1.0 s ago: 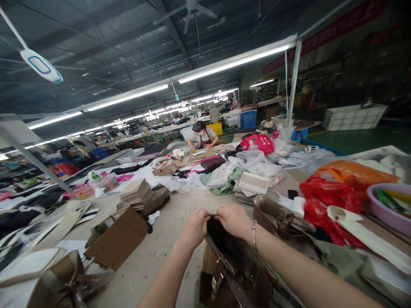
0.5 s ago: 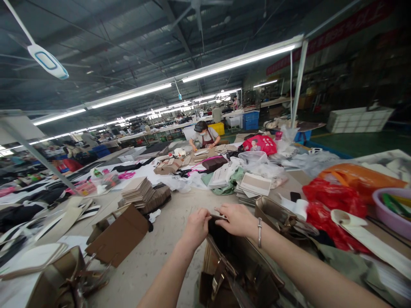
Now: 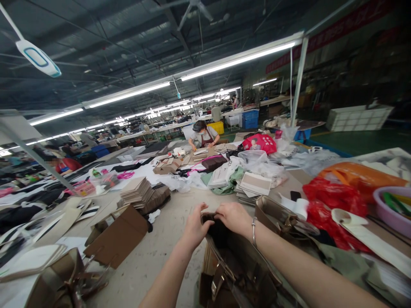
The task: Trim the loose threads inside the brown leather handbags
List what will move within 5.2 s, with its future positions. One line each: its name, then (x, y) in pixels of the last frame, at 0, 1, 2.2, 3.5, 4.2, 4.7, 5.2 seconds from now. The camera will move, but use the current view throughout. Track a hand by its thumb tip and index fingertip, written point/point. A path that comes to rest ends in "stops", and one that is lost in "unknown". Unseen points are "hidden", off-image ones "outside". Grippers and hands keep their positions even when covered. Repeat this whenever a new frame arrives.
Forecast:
left hand: (210, 221)/(207, 206) (213, 213)/(214, 210) (211, 213)/(213, 216) (211, 212)/(215, 213) (206, 216)/(211, 210) (205, 222)/(216, 213) (206, 223)/(220, 217)
right hand: (215, 216)/(218, 217) (221, 211)/(222, 214) (218, 213)/(221, 215) (216, 212)/(219, 214) (212, 214)/(217, 219) (215, 217)/(210, 212) (217, 212)/(218, 219)

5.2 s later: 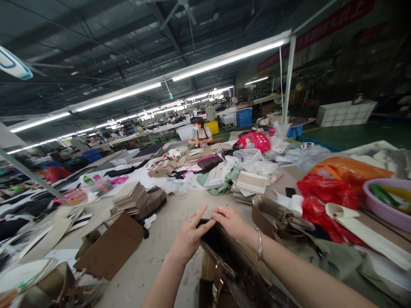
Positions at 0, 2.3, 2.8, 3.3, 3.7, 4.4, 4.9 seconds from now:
gray-green cloth: (345, 265) (224, 236) (242, 220) (237, 228) (231, 235) (235, 226) (228, 231)
right hand: (213, 215)/(215, 223) (215, 215)/(218, 220) (237, 200)/(237, 202) (222, 204)/(222, 205) (215, 212)/(219, 215) (228, 204)/(230, 211) (217, 213)/(217, 214)

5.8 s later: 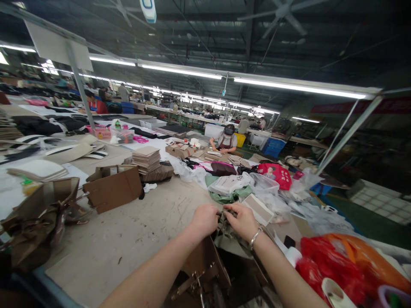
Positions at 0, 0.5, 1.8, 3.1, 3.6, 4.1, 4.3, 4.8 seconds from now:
gray-green cloth: (232, 238) (231, 241) (228, 243) (234, 248) (238, 245) (219, 230) (214, 228) (217, 232)
left hand: (217, 216)/(217, 217) (215, 216)/(216, 218) (216, 215)/(215, 218) (218, 216)/(216, 218) (211, 218)/(199, 199) (206, 226)/(206, 211) stops
right hand: (227, 212)/(223, 208) (223, 216)/(225, 222) (225, 217)/(225, 218) (228, 217)/(228, 222) (239, 217)/(236, 224) (206, 208)/(206, 209) (204, 209)/(204, 212) (207, 209)/(203, 208)

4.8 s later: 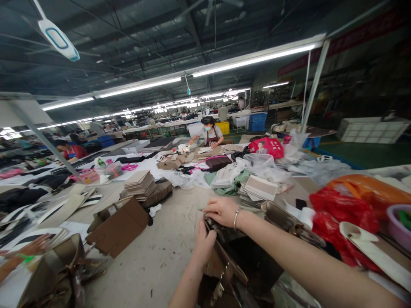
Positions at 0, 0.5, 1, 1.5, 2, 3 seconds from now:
brown leather handbag: (236, 267) (235, 270) (234, 265) (235, 263) (234, 261) (236, 254)
gray-green cloth: (225, 230) (222, 234) (221, 230) (222, 233) (221, 234) (281, 236)
left hand: (212, 230)/(209, 213) (212, 233)/(212, 217) (212, 232)/(209, 213) (212, 232)/(208, 213) (212, 231)/(209, 213) (209, 217)/(204, 208)
right hand: (207, 213)/(204, 213) (207, 212)/(206, 215) (208, 212)/(205, 213) (208, 211)/(208, 213) (209, 211)/(206, 213) (281, 208)/(274, 204)

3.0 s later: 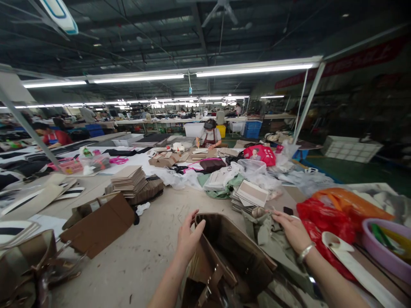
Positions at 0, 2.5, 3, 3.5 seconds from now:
brown leather handbag: (228, 261) hidden hidden (209, 248)
gray-green cloth: (277, 246) hidden outside outside

